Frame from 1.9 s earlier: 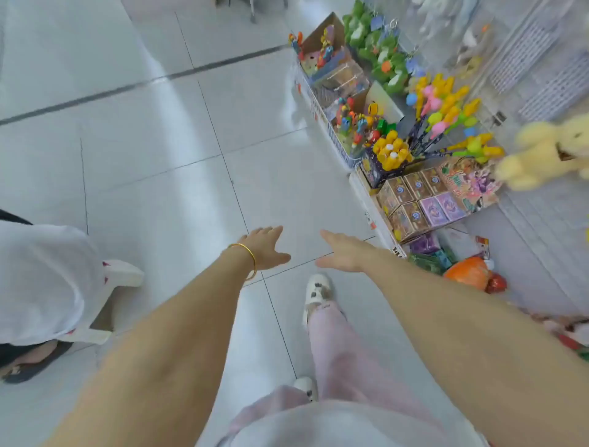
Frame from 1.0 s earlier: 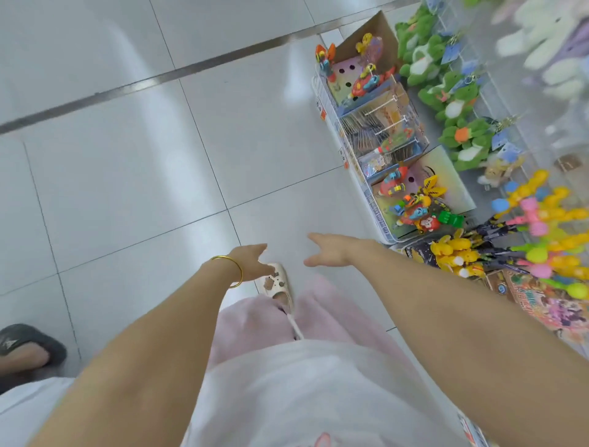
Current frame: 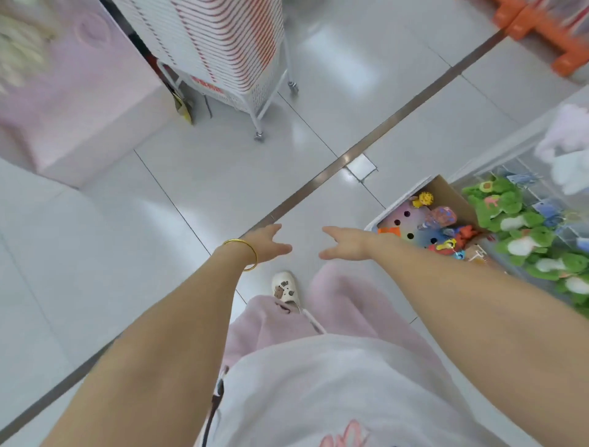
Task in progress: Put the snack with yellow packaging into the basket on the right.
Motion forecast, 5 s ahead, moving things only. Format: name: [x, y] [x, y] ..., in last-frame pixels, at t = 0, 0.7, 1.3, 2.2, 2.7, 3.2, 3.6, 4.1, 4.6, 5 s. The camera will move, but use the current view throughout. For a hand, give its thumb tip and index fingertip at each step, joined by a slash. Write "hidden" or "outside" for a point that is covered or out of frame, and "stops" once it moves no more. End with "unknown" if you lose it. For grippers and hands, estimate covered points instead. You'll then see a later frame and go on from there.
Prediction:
left hand: [294, 249]/[283, 224] [346, 24]/[337, 21] outside outside outside outside outside outside outside outside
right hand: [320, 254]/[324, 225] [364, 31]/[371, 30] outside outside outside outside outside outside outside outside

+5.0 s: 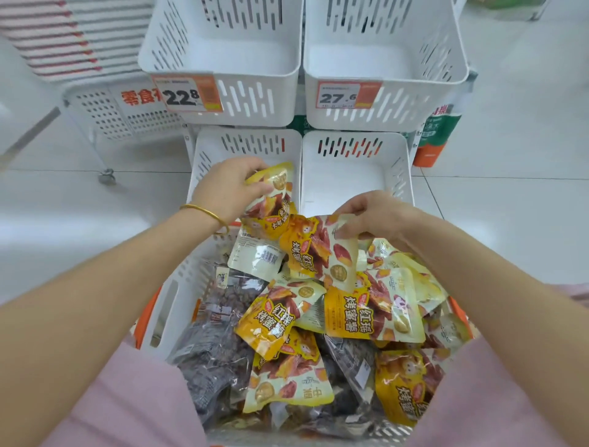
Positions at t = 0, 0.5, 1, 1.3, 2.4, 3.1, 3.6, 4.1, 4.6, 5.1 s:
yellow sweet potato snack pouch: [270, 201] [268, 239] [276, 228] [303, 143] [333, 220] stops
yellow sweet potato snack pouch: [319, 249] [332, 261] [314, 236] [332, 175] [321, 208] stops
yellow sweet potato snack pouch: [257, 255] [257, 255] [257, 255] [257, 255] [265, 240] [255, 224] [264, 204] [265, 208] [283, 218] [297, 223]
yellow sweet potato snack pouch: [309, 246] [309, 246] [309, 246] [309, 246] [309, 246] [336, 234] [346, 229] [336, 229] [339, 224] [342, 218]
left hand: [272, 182]/[270, 177] [274, 217]/[269, 208] [282, 204]/[282, 193] [286, 141]/[285, 134] [264, 227]/[244, 207] [239, 229]/[247, 222] [246, 212]/[252, 192] [247, 183]/[246, 186] [281, 216]/[288, 201] [279, 151]/[293, 180]
right hand: [334, 237]/[334, 224] [303, 223]/[309, 210] [310, 222]/[312, 207] [332, 150]/[338, 148] [352, 214]/[345, 209] [335, 230]/[333, 238] [347, 212]/[346, 214] [344, 217]/[342, 212] [353, 200]/[334, 198] [348, 192]/[339, 189]

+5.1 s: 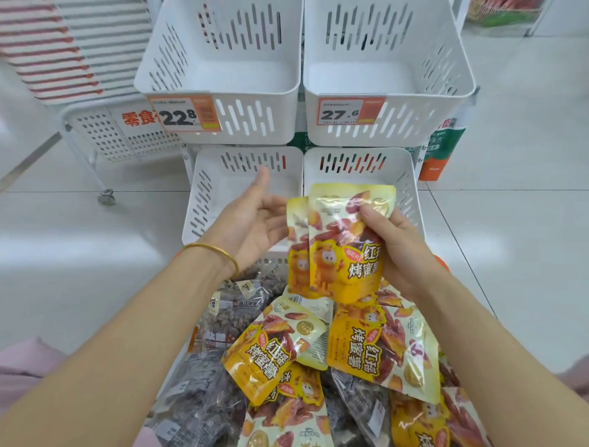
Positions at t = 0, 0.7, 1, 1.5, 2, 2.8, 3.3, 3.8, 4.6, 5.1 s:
yellow sweet potato snack pouch: [299, 247] [330, 232] [368, 182] [324, 210] stops
yellow sweet potato snack pouch: [348, 241] [357, 235] [373, 180] [325, 203] stops
clear packet of dark beans: hidden hidden hidden hidden [269, 293] [244, 301] [228, 271] [209, 259] [209, 221] [212, 231]
left hand: [278, 172]/[294, 201] [340, 210]/[333, 189] [311, 215]/[306, 197] [307, 229]/[305, 211] [282, 243]/[292, 229] [230, 308]/[228, 297] [227, 261]/[223, 257] [221, 228]/[209, 225] [195, 243]/[189, 217] [187, 246]/[190, 227]
right hand: [354, 213]/[344, 209] [353, 212]/[361, 210] [379, 174]/[375, 166] [334, 204]/[330, 194] [350, 241]/[341, 228] [274, 270]/[261, 264] [248, 239]/[256, 238] [227, 218]/[227, 223] [224, 224]/[220, 210] [239, 224]/[226, 210]

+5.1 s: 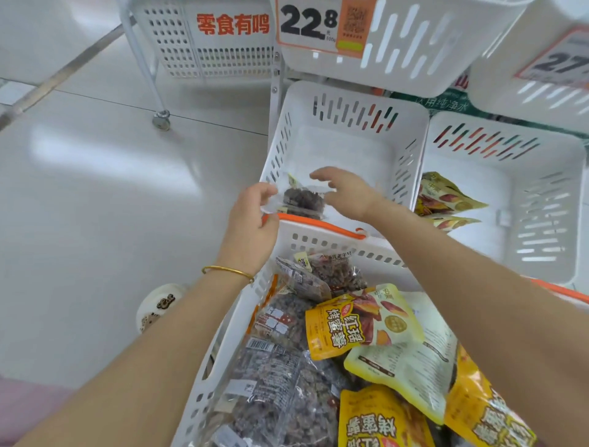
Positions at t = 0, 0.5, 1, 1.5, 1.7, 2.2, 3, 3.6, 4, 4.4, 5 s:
clear packet of dark beans: [302, 278] [303, 282] [309, 273] [370, 240] [389, 260] [345, 235] [362, 191] [354, 155] [333, 164] [298, 190] [301, 189]
clear packet of dark beans: [333, 272] [334, 274] [356, 259] [378, 270] [390, 262] [393, 264] [386, 186] [372, 142] [347, 146] [298, 176] [306, 176]
left hand: [271, 212]/[278, 188] [266, 283]/[281, 273] [301, 238]/[303, 245] [346, 204]/[360, 207] [369, 238]/[361, 242] [332, 257]/[319, 193] [348, 195]/[331, 183] [292, 178]/[307, 165] [292, 198]/[307, 197] [275, 181]/[291, 188] [286, 236]/[306, 240]
right hand: [330, 194]/[315, 171] [346, 240]/[334, 236] [364, 236]/[373, 238] [415, 234]/[405, 237] [418, 242]/[413, 242] [427, 230]/[418, 229] [398, 177]/[398, 168] [375, 134]/[386, 119] [346, 148]/[354, 132] [304, 189]/[303, 164] [352, 211]/[330, 190]

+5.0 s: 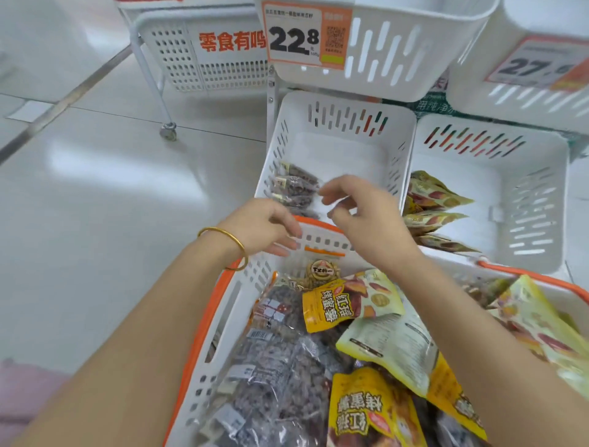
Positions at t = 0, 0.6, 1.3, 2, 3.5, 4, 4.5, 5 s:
clear packet of dark beans: [279, 306] [302, 313] [290, 302] [327, 284] [331, 210] [338, 201] [326, 143] [304, 162]
clear packet of dark beans: [308, 378] [308, 378] [314, 398] [370, 313] [361, 212] [358, 200] [330, 136] [305, 150]
yellow sweet potato snack pouch: [350, 300] [346, 308] [354, 287] stops
left hand: [280, 232]/[299, 235] [304, 314]/[279, 300] [292, 306]/[295, 287] [341, 253]/[350, 259] [349, 191]/[330, 187] [350, 210]/[338, 161] [291, 195]/[278, 161] [288, 192]/[274, 164]
right hand: [339, 207]/[319, 188] [354, 295]/[366, 304] [318, 356]/[316, 357] [369, 239]/[374, 248] [352, 238]/[353, 259] [365, 218]/[354, 158] [344, 151]/[336, 123] [320, 159]/[316, 133]

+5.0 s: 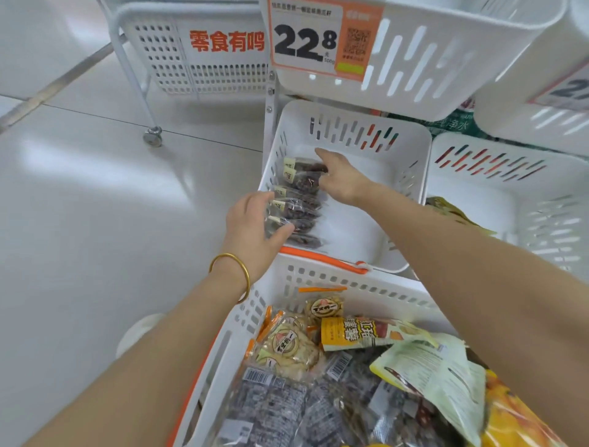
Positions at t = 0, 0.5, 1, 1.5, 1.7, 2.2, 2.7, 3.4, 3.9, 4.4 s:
yellow sweet potato snack pouch: [373, 333] [355, 341] [381, 370] [381, 336] [355, 301] [429, 321] [585, 305] [495, 276] [552, 304] [552, 304]
yellow sweet potato snack pouch: [433, 378] [433, 378] [433, 378] [418, 344] [435, 347] [523, 378] outside [505, 272] [544, 289] [544, 289]
left hand: [289, 219]/[273, 186] [287, 279]/[296, 257] [380, 318]/[377, 336] [376, 352]/[363, 319] [359, 314]/[342, 287] [493, 310]/[410, 284] [584, 329]/[556, 254] [458, 269]/[460, 236] [469, 298]/[486, 271] [513, 429]/[465, 405]
right hand: [324, 178]/[318, 149] [391, 344]/[375, 318] [436, 343]/[415, 319] [408, 337]/[413, 327] [460, 314]/[454, 325] [576, 307]/outside outside [520, 281]/[518, 272] outside/[575, 273] outside

